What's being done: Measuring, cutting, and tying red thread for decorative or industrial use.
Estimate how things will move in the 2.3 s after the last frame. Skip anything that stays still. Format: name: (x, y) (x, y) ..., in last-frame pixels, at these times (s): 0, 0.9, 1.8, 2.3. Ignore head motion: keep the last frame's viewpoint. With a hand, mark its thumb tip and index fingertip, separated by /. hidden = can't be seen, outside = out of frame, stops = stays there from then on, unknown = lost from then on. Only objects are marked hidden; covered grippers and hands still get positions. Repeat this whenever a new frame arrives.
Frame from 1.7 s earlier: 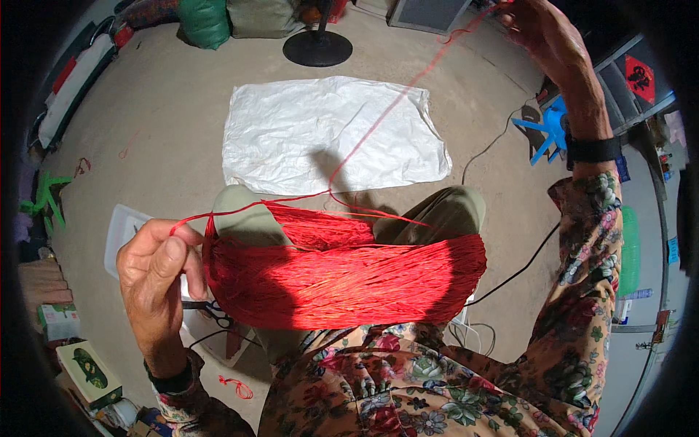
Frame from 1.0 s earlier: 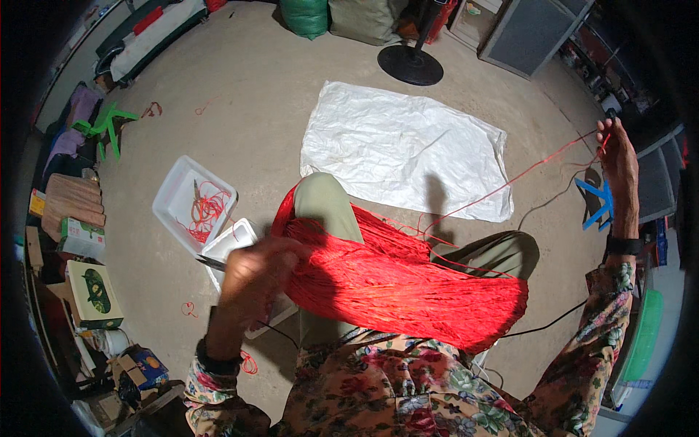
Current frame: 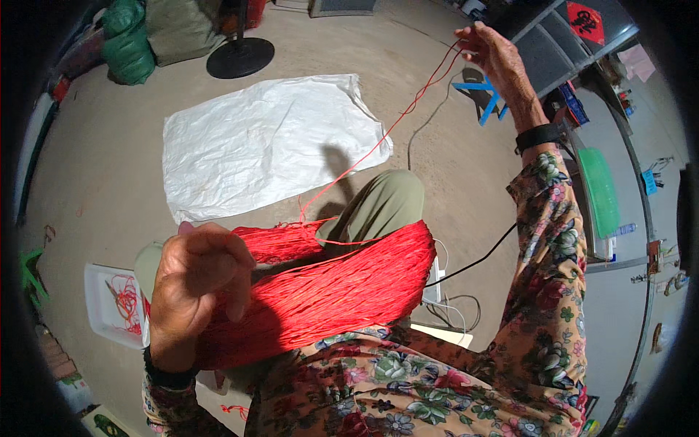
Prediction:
single strand of red thread: (382, 140) (216, 257) (188, 257) (143, 197)
left hand: (229, 253)/(242, 253) (149, 258)/(154, 256) (109, 270)/(105, 238) (57, 129)/(51, 113)
right hand: (481, 26)/(464, 31) (326, 205)/(324, 201) (274, 198)/(263, 199) (287, 160)/(281, 156)

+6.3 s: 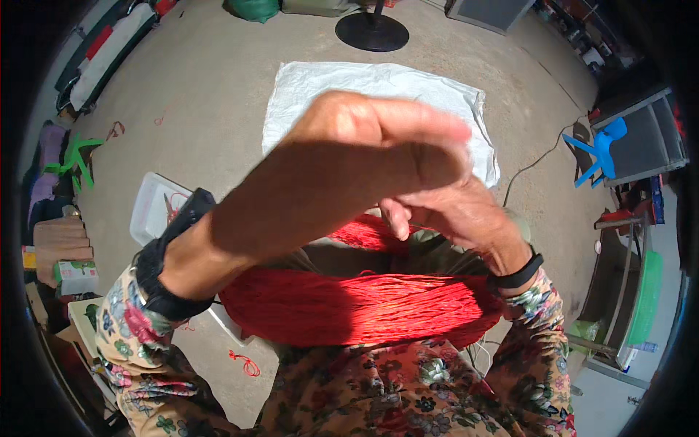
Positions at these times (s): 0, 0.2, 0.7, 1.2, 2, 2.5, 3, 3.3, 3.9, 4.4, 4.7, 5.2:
large skein of red thread: (358, 309) (358, 309) (358, 309) (322, 305) (336, 301) (314, 292) (316, 295) (330, 291) (311, 275) (320, 298) (347, 326) (385, 319)
single strand of red thread: hidden (389, 200) (414, 235) stops
left hand: (449, 153)/(458, 138) (383, 152)/(388, 150) (178, 226)/(191, 214) (259, 312)/(223, 283) (266, 315)/(255, 287) (262, 304)/(257, 284) (266, 290)/(261, 264) (276, 277)/(278, 246) (251, 232)/(255, 189) (269, 277)/(262, 250) (330, 312)/(315, 306) (308, 296)/(304, 291)
right hand: (399, 183)/(372, 190) (386, 222)/(396, 252) (391, 278)/(395, 278) (395, 285)/(394, 282) (370, 260)/(362, 242) (329, 288)/(342, 261) (334, 294)/(328, 306) (357, 310)/(337, 302) (352, 278)/(325, 293) (336, 297)/(322, 318) (325, 313)/(321, 333) (392, 285)/(384, 280)

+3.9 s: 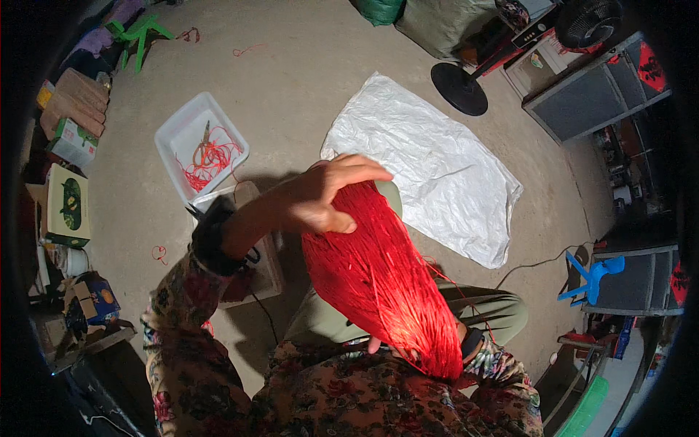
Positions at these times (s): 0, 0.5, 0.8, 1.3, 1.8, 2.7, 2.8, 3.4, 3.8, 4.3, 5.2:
large skein of red thread: (371, 279) (373, 302) (367, 335) (378, 338) (370, 337) (408, 324) (410, 323) (425, 324) (426, 330) (411, 345) (362, 329)
single strand of red thread: (453, 284) (453, 284) (453, 284) (453, 284) (453, 284) hidden hidden hidden hidden (454, 314) (556, 285)
left hand: (355, 216)/(383, 182) (362, 265)/(374, 238) (375, 318)/(361, 308) (361, 296)/(360, 290) (349, 292)/(331, 286) (416, 352)/(421, 326) (418, 344)/(421, 323) (428, 310)/(425, 287) (445, 300)/(459, 287) (445, 316)/(459, 307) (569, 273)/(553, 276)
right hand: (405, 297)/(372, 299) (386, 307)/(361, 321) (371, 317)/(354, 334) (431, 315)/(418, 310) (524, 350)/(516, 348) (507, 348)/(499, 340) (512, 347)/(502, 339) (533, 342)/(510, 333) (534, 351)/(511, 341) (514, 365)/(497, 356) (542, 311)/(534, 298)

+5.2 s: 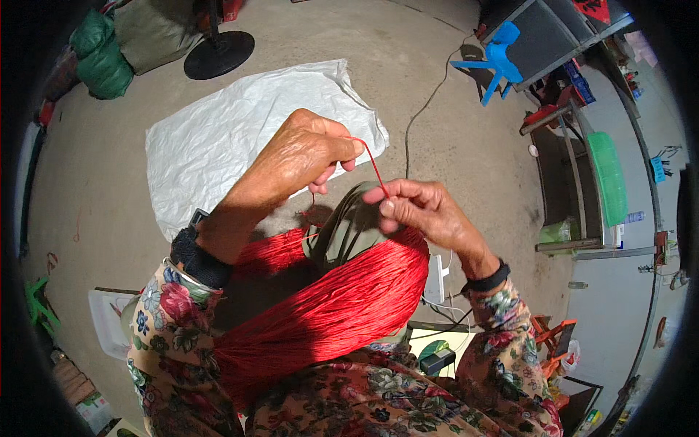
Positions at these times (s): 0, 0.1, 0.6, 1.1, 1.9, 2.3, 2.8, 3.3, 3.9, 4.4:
single strand of red thread: (375, 166) (360, 157) (206, 116) (79, 159) (121, 149) (218, 154) (126, 224) (139, 230) (162, 231) (184, 242)
left hand: (361, 146)/(345, 171) (334, 152)/(319, 174) (107, 196)/(109, 210) (67, 283)/(70, 289) (104, 261)/(104, 258) (133, 245)/(139, 244) (125, 180)/(136, 172) (113, 190)/(122, 188) (96, 197)/(106, 190) (91, 195)/(95, 185)
right hand: (387, 209)/(371, 198) (403, 184)/(389, 184) (372, 67)/(361, 72) outside outside (192, 5)/(194, 16) (116, 176)/(124, 176) (204, 267)/(218, 263) (169, 163)/(173, 173) (175, 81)/(180, 100)

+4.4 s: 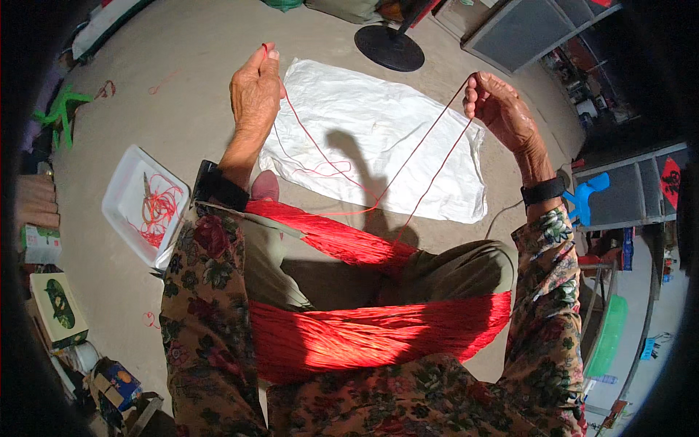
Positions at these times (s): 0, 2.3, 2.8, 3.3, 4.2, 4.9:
single strand of red thread: (382, 197) (397, 175) (402, 133) (406, 89) (348, 147) (395, 186)
left hand: (275, 52)/(276, 49) (319, 66)/(326, 57) (393, 81)/(414, 81) (370, 117)/(375, 124) (330, 90)/(335, 95) (305, 73)/(311, 75)

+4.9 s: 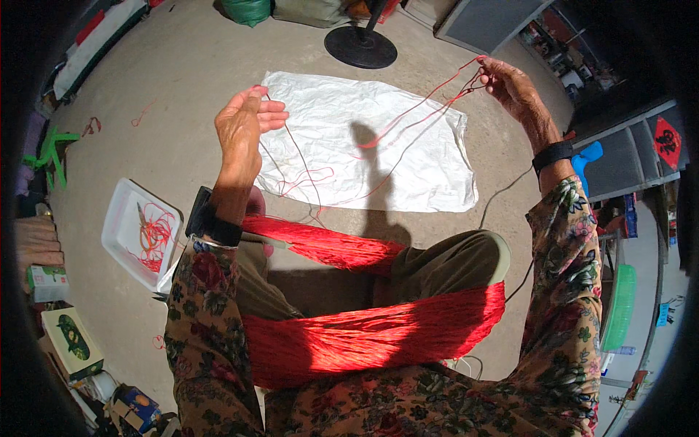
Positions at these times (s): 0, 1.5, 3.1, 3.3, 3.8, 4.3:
single strand of red thread: (371, 188) (348, 138) (316, 135) (309, 125) (356, 133) (377, 60)
left hand: (261, 88)/(270, 89) outside/(311, 7) (151, 156)/(155, 160) (135, 178)/(139, 182) (225, 105)/(233, 95) (331, 83)/(340, 97)
right hand: (488, 61)/(477, 62) (344, 203)/(336, 204) outside outside outside (447, 36)/(432, 25)

